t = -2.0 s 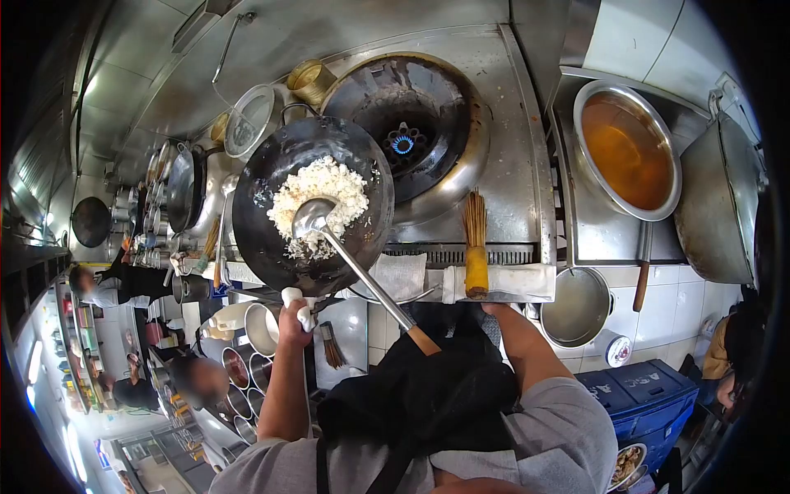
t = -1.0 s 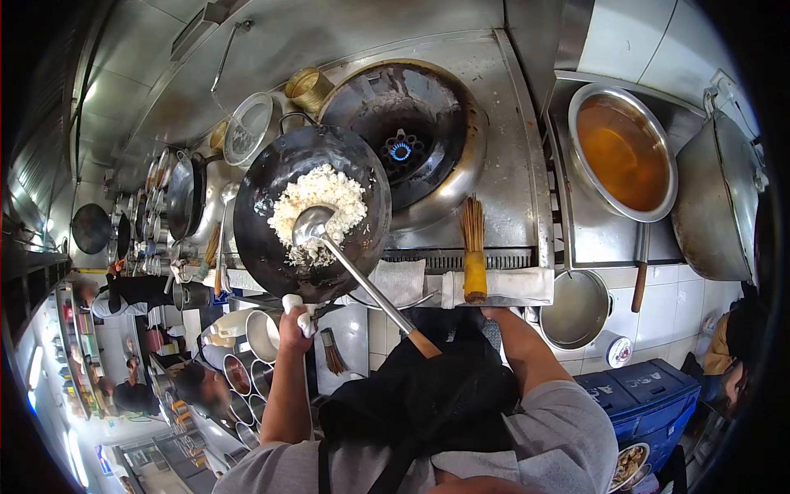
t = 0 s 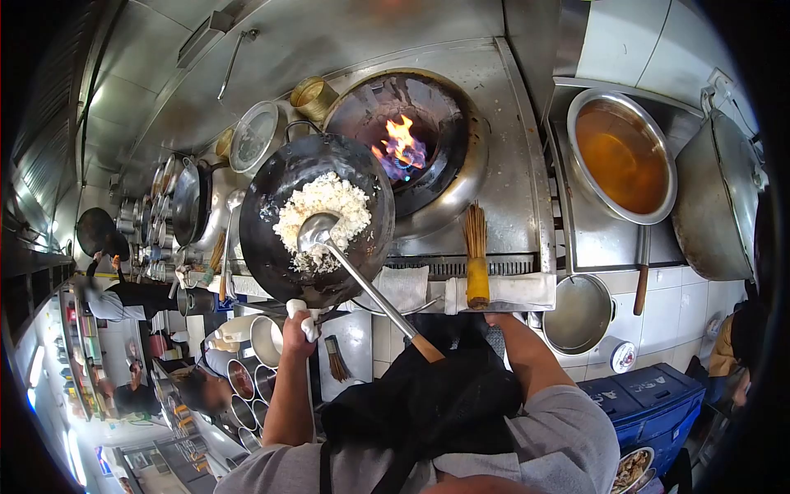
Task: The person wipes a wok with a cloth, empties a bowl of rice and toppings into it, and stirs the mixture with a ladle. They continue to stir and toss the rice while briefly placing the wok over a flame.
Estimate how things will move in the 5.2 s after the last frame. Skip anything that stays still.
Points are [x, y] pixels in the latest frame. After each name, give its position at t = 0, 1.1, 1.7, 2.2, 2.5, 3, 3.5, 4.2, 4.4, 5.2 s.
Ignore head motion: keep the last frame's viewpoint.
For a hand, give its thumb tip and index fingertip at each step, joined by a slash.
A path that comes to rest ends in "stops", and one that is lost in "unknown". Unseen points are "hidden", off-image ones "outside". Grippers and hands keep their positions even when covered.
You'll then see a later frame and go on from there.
black wok: [317, 220] [317, 220] [315, 220] [339, 160] [340, 153] [337, 154] [324, 195] [343, 152] stops
steel ladle with wooden handle: [359, 279] [360, 280] [363, 279] [379, 209] [378, 187] [344, 187] [363, 228] [377, 181] [376, 174] [365, 181]
small white cloth: [301, 315] [302, 315] [300, 314] [331, 237] [355, 219] [356, 220] [330, 287] [353, 221] stops
pile of fried rice: [322, 215] [324, 215] [323, 215] [328, 171] [338, 158] [318, 168] [313, 212] [317, 169] [326, 166] [329, 164]
left hand: [307, 308]/[309, 307] [307, 308]/[309, 307] [306, 308]/[308, 306] [334, 225]/[336, 225] [355, 207]/[358, 208] [357, 210]/[362, 212] [333, 277]/[337, 272] [353, 208]/[358, 209] stops

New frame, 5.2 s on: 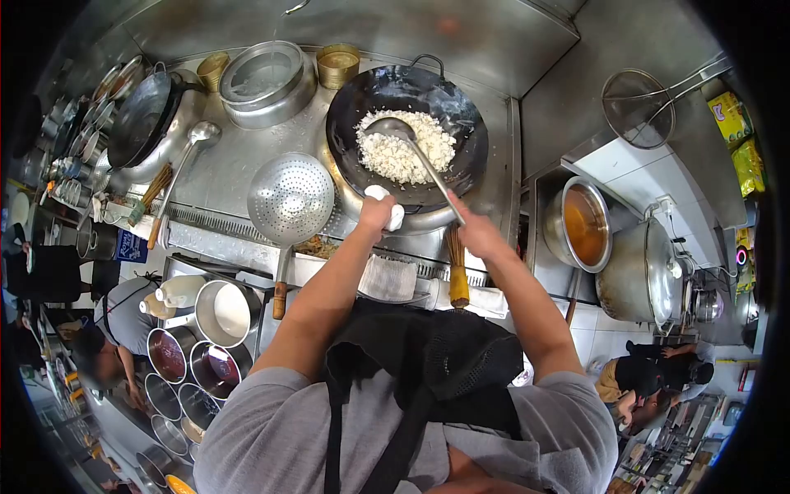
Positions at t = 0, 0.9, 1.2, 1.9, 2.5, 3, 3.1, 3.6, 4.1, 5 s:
black wok: [407, 138] [406, 138] [406, 138] [406, 138] [407, 138] [408, 138] [408, 140] [403, 166] [401, 148] [407, 140]
steel ladle with wooden handle: [436, 178] [455, 204] [455, 204] [460, 201] [469, 182] [429, 184] [449, 201] [456, 239] [460, 230] [418, 172]
small white cloth: [386, 205] [386, 205] [385, 204] [386, 204] [385, 204] [384, 204] [385, 204] [380, 240] [382, 213] [390, 205]
pile of fried rice: [405, 147] [403, 144] [403, 144] [401, 145] [403, 145] [408, 151] [412, 152] [397, 189] [396, 149] [410, 130]
left hand: [393, 195]/[392, 200] [393, 196]/[393, 201] [393, 196]/[393, 200] [392, 195]/[392, 200] [392, 194]/[391, 203] [393, 196]/[390, 197] [394, 196]/[391, 198] [389, 232]/[390, 226] [389, 205]/[390, 204] [398, 196]/[397, 198]
right hand: [466, 228]/[454, 188] [487, 265]/[477, 226] [483, 264]/[474, 224] [484, 259]/[474, 218] [490, 238]/[484, 201] [460, 238]/[444, 197] [488, 256]/[466, 216] [499, 307]/[490, 261] [493, 291]/[488, 248] [458, 228]/[436, 188]

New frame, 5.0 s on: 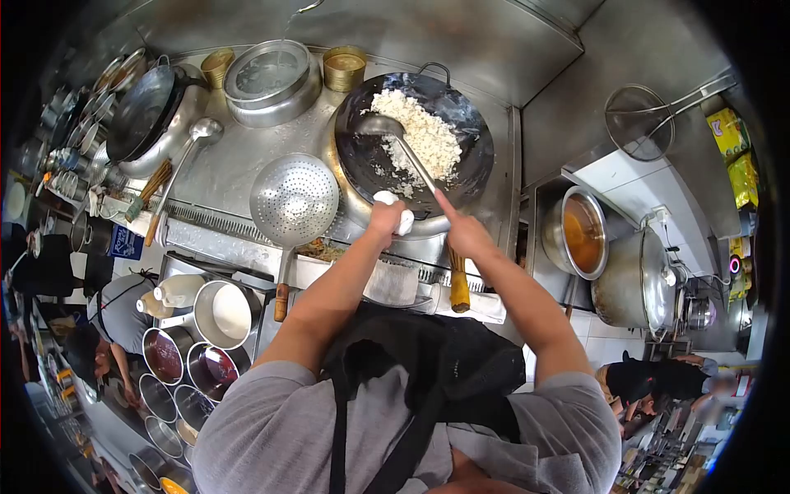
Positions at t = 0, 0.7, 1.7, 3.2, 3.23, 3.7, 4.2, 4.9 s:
black wok: [415, 146] [412, 143] [411, 144] [417, 170] [419, 166] [422, 173] [419, 176] [417, 143]
steel ladle with wooden handle: [426, 178] [472, 222] [440, 183] [469, 250] [470, 246] [481, 247] [475, 249] [477, 223]
small white cloth: [396, 210] [393, 207] [391, 207] [390, 249] [397, 238] [394, 237] [389, 238] [391, 216]
pile of fried rice: [420, 136] [412, 127] [411, 122] [413, 199] [418, 195] [421, 186] [418, 172] [410, 148]
left hand: [404, 201]/[403, 203] [400, 200]/[401, 202] [399, 199]/[399, 203] [395, 238]/[396, 233] [399, 227]/[400, 225] [399, 222]/[401, 225] [392, 224]/[396, 226] [397, 202]/[396, 205]
right hand: [464, 234]/[443, 195] [503, 284]/[490, 242] [467, 232]/[452, 194] [517, 313]/[493, 270] [515, 304]/[493, 260] [520, 309]/[508, 264] [510, 317]/[504, 273] [504, 280]/[495, 243]

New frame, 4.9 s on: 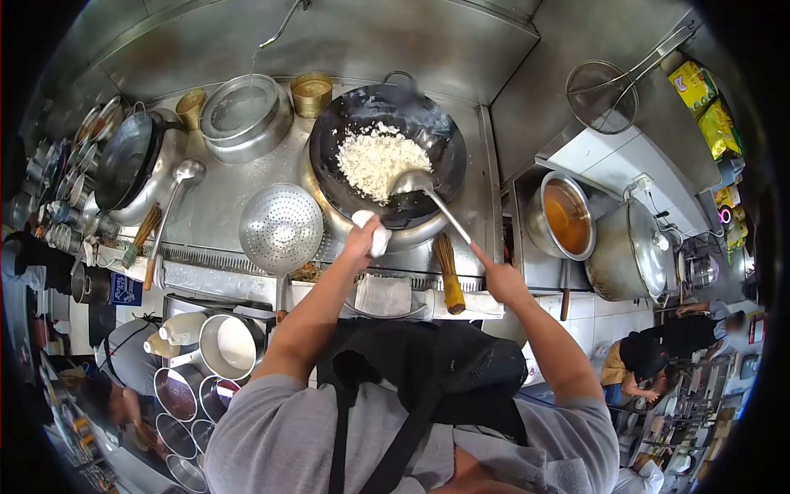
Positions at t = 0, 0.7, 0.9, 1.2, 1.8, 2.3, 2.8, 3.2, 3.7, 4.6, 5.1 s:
steel ladle with wooden handle: [457, 225] [450, 184] [433, 199] [441, 199] [447, 201] [446, 199] [444, 210] [443, 211] [436, 190] [421, 194] [428, 186]
small white cloth: [373, 231] [317, 284] [319, 290] [319, 290] [319, 290] [318, 289] [319, 286] [284, 271] [335, 296] [336, 279] [346, 277]
left hand: [377, 217]/[377, 219] [328, 292]/[312, 267] [381, 337]/[393, 332] [410, 416]/[424, 411] [313, 455]/[338, 441] [326, 301]/[304, 279] [327, 294]/[307, 276] [279, 261]/[282, 250] [337, 286]/[338, 280] [335, 267]/[338, 264] [339, 263]/[348, 265]
right hand: [492, 274]/[477, 241] [468, 233]/[465, 191] [462, 242]/[452, 205] [469, 258]/[461, 216] [473, 258]/[465, 218] [479, 260]/[465, 218] [471, 258]/[458, 222] [471, 251]/[457, 212] [465, 242]/[453, 199] [447, 241]/[433, 205] [460, 236]/[442, 195]

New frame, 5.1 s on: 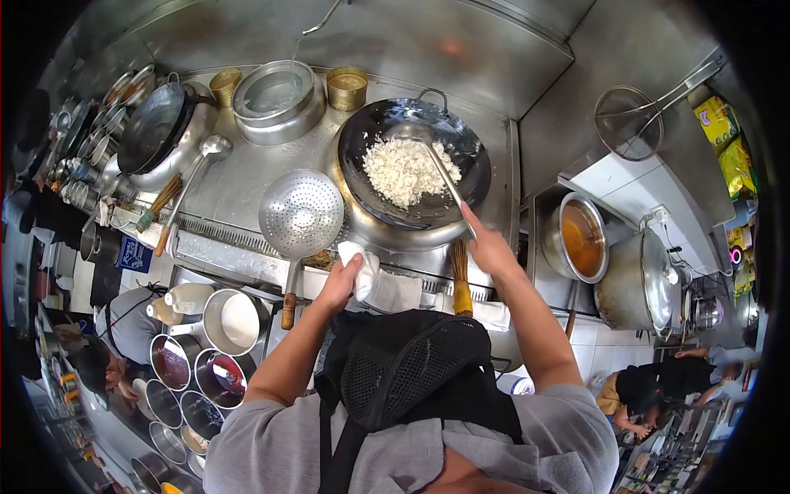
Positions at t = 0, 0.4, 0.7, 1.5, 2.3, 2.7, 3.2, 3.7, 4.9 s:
steel ladle with wooden handle: [453, 189] [451, 186] [460, 196] [459, 226] [474, 215] [460, 170] [444, 188] [424, 201] [417, 187]
small white cloth: [362, 267] [347, 275] [352, 277] [359, 270] [396, 221] stops
left hand: [357, 253]/[364, 256] [344, 262]/[352, 264] [349, 264]/[356, 265] [354, 252]/[363, 255] [404, 207]/[403, 211] stops
right hand: [478, 241]/[465, 199] [475, 248]/[464, 204] [488, 255]/[477, 213] [487, 294]/[478, 254] [491, 261]/[487, 222] [471, 223]/[469, 183] [458, 228]/[459, 190] [457, 253]/[440, 213] [440, 234]/[432, 197]

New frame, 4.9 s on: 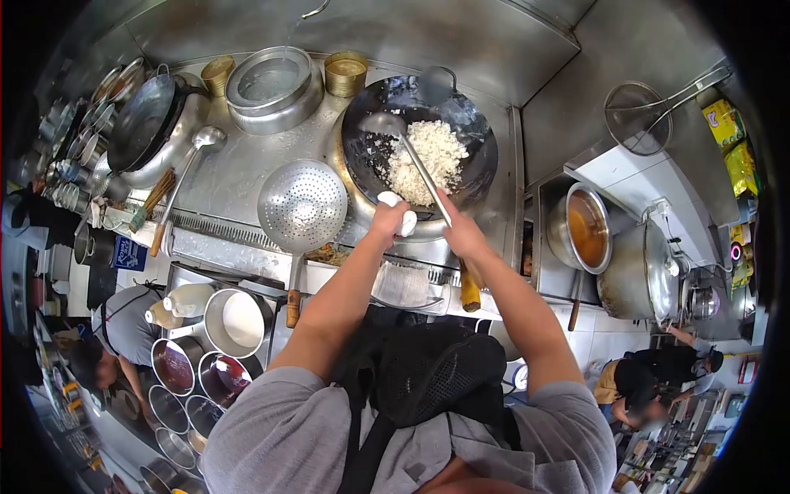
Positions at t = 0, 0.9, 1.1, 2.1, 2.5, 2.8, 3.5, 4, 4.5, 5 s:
black wok: [420, 147] [418, 149] [417, 148] [425, 168] [428, 187] [428, 195] [417, 152] [409, 159] [402, 173] [407, 173]
steel ladle with wooden handle: [427, 178] [445, 185] [447, 207] [479, 253] [480, 233] [495, 270] [459, 128] [470, 112] [495, 97] [471, 95]
small white cloth: [399, 211] [403, 213] [403, 213] [397, 243] [385, 273] [397, 272] [396, 217] [376, 239] [370, 266] [378, 264]
pile of fried rice: [426, 161] [420, 139] [418, 140] [415, 190] [427, 168] [423, 193] [408, 156] [399, 145] [401, 149] [406, 150]
left hand: [409, 201]/[407, 204] [412, 203]/[411, 205] [411, 202]/[411, 204] [405, 233]/[407, 232] [397, 265]/[398, 260] [408, 252]/[410, 250] [404, 209]/[403, 209] [385, 235]/[385, 228] [380, 262]/[376, 247] [390, 254]/[389, 241]
right hand: [452, 227]/[443, 188] [467, 237]/[455, 198] [472, 261]/[461, 219] [527, 313]/[506, 273] [508, 296]/[498, 254] [532, 333]/[523, 291] [464, 100]/[462, 109] [487, 50]/[496, 58] [536, 33]/[538, 48] [479, 39]/[487, 50]

